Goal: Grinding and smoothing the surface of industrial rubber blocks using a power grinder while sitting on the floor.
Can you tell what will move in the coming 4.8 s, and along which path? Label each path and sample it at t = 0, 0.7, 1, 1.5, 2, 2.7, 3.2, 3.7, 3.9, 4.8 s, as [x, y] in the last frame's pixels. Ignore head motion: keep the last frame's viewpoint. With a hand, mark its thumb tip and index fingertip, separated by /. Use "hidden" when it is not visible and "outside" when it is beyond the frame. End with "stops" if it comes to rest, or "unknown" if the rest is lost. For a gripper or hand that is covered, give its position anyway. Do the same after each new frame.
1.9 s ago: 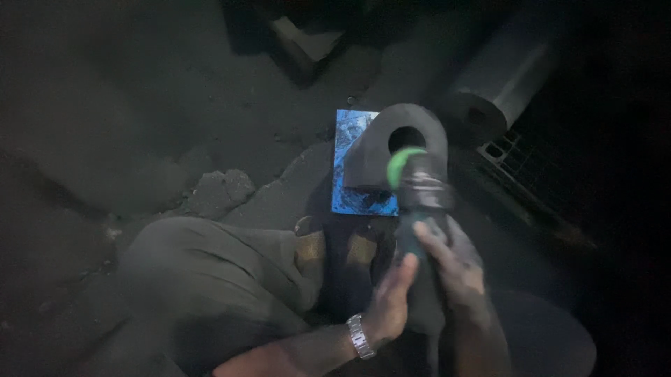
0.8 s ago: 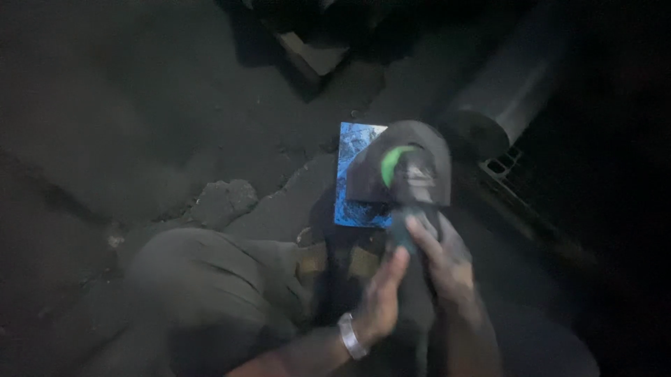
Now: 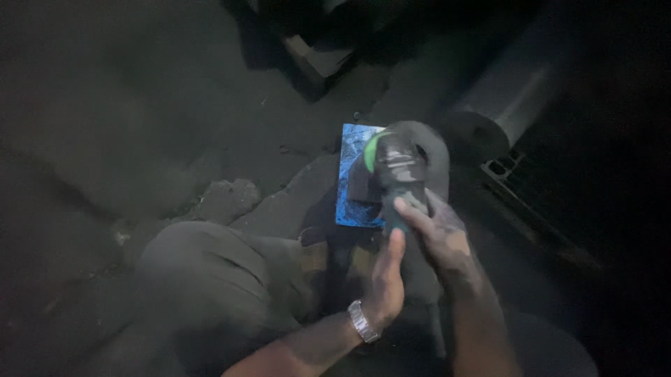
angle grinder with green disc: [405, 194] [434, 181] [410, 180] [408, 167] [428, 161] [421, 172] [410, 170] [414, 176] [418, 175] [407, 199]
left hand: [397, 232]/[415, 215] [438, 220]/[438, 204] [410, 216]/[411, 203] [405, 205]/[416, 200] [416, 194]/[422, 196] [422, 212]/[431, 201] [413, 207]/[417, 189] [409, 214]/[418, 197] [418, 218]/[421, 205] [403, 238]/[413, 231]
right hand: [405, 197]/[401, 193] [443, 177]/[424, 184] [412, 180]/[408, 186] [413, 168]/[407, 176] [429, 162]/[419, 164] [427, 169]/[422, 173] [411, 168]/[413, 171] [406, 179]/[407, 181] [412, 204]/[422, 178] [403, 226]/[403, 208]

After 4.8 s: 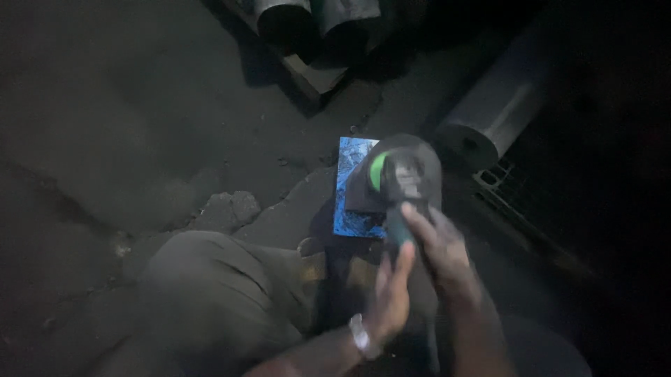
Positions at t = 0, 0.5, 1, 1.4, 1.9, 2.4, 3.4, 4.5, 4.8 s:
angle grinder with green disc: [409, 207] [409, 194] [426, 190] [444, 200] [446, 217] [461, 213] [413, 251] [377, 184] [363, 169]
left hand: [405, 246]/[415, 239] [408, 234]/[414, 230] [424, 224]/[431, 218] [434, 233]/[437, 227] [437, 248]/[436, 241] [340, 174]/[355, 175] [402, 279]/[401, 275] [358, 210]/[369, 213] [347, 200]/[357, 202]
right hand: [405, 234]/[405, 217] [411, 201]/[407, 210] [431, 190]/[430, 193] [446, 197]/[441, 204] [440, 233]/[446, 214] [468, 211]/[469, 188] [416, 244]/[405, 251] [381, 180]/[375, 179] [373, 164]/[365, 164]

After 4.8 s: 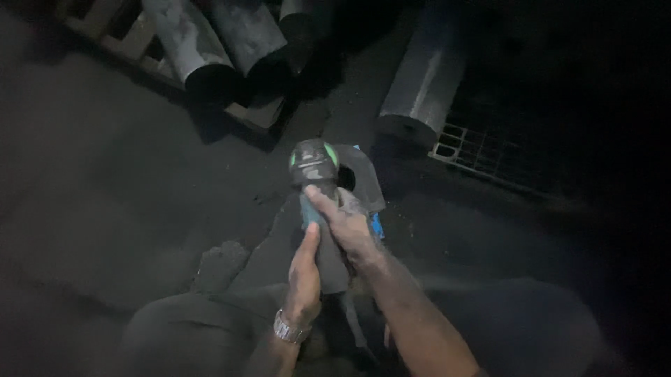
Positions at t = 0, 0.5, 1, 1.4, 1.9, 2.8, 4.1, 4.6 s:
angle grinder with green disc: [319, 195] [333, 198] [353, 198] [361, 202] [367, 192] [363, 221] [354, 248] [354, 258]
left hand: [311, 228]/[331, 224] [324, 237]/[343, 234] [341, 238]/[358, 244] [348, 242]/[369, 239] [352, 230]/[372, 238] [347, 266]/[369, 265] [342, 289]/[361, 286] [342, 294]/[360, 291]
right hand: [316, 190]/[322, 189] [329, 196]/[328, 200] [352, 197]/[345, 205] [359, 200]/[351, 205] [367, 187]/[360, 196] [362, 219]/[364, 225] [356, 251]/[353, 251] [352, 261]/[349, 259]

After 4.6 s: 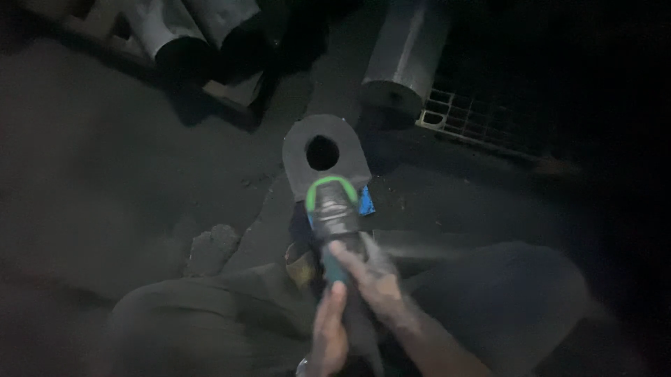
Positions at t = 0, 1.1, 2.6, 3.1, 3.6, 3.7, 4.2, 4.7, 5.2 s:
angle grinder with green disc: [341, 244] [409, 230] [347, 228] [352, 229] [415, 222] [406, 223] [375, 239] [404, 238] [406, 244]
left hand: [332, 281]/[350, 276] [400, 270]/[414, 258] [354, 272]/[383, 265] [360, 274]/[389, 268] [405, 259]/[423, 248] [400, 264]/[424, 257] [376, 297]/[391, 272] [404, 290]/[415, 275] [401, 299]/[414, 283]
right hand: [338, 248]/[335, 246] [417, 234]/[406, 231] [341, 241]/[348, 232] [352, 240]/[356, 232] [427, 222]/[415, 221] [412, 245]/[409, 225] [380, 273]/[378, 251] [406, 239]/[402, 240] [410, 269]/[410, 247]

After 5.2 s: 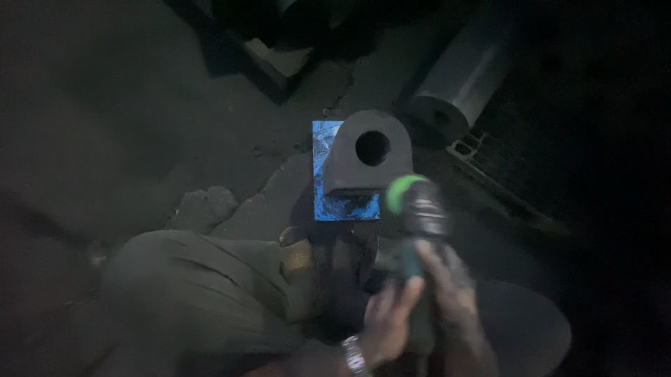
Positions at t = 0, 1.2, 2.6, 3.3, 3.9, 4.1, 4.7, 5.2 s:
angle grinder with green disc: [423, 243] [423, 192] [378, 177] [385, 181] [515, 239] [518, 249] [512, 251] [495, 246]
left hand: [405, 293]/[415, 282] [413, 221]/[424, 225] [375, 218]/[395, 207] [386, 218]/[399, 206] [405, 162]/[380, 118] [457, 193]/[442, 155] [367, 200]/[329, 167] [361, 184]/[363, 146]
right hand: [424, 267]/[424, 247] [427, 196]/[423, 189] [375, 179]/[377, 181] [382, 178]/[392, 181] [530, 237]/[498, 231] [533, 252]/[514, 240] [530, 254]/[503, 241] [511, 246]/[491, 236]

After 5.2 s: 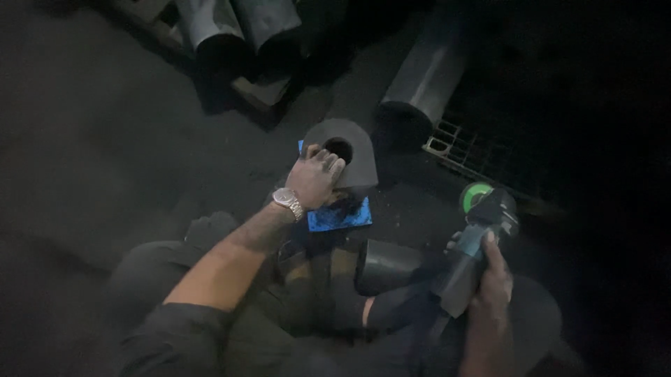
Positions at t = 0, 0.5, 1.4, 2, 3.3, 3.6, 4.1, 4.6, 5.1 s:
angle grinder with green disc: [477, 238] [471, 236] [472, 242] [424, 234] [289, 232] [335, 231] [312, 230] [364, 232] [366, 225]
D-shaped rubber block with hole: [339, 160] [301, 153] [330, 166] [346, 163] stops
left hand: [341, 193]/[338, 156] [320, 168]/[321, 155] [387, 211]/[397, 201] [366, 230]/[360, 221] [277, 258]/[285, 261] [319, 256]/[314, 261] [299, 257]/[299, 258] [352, 256]/[342, 258] [354, 245]/[350, 248]
right hand: [490, 236]/[473, 228] [485, 238]/[464, 230] [484, 248]/[463, 234] [411, 253]/[416, 237] [274, 242]/[282, 234] [316, 235]/[323, 232] [297, 239]/[303, 232] [351, 235]/[359, 232] [354, 229]/[359, 224]

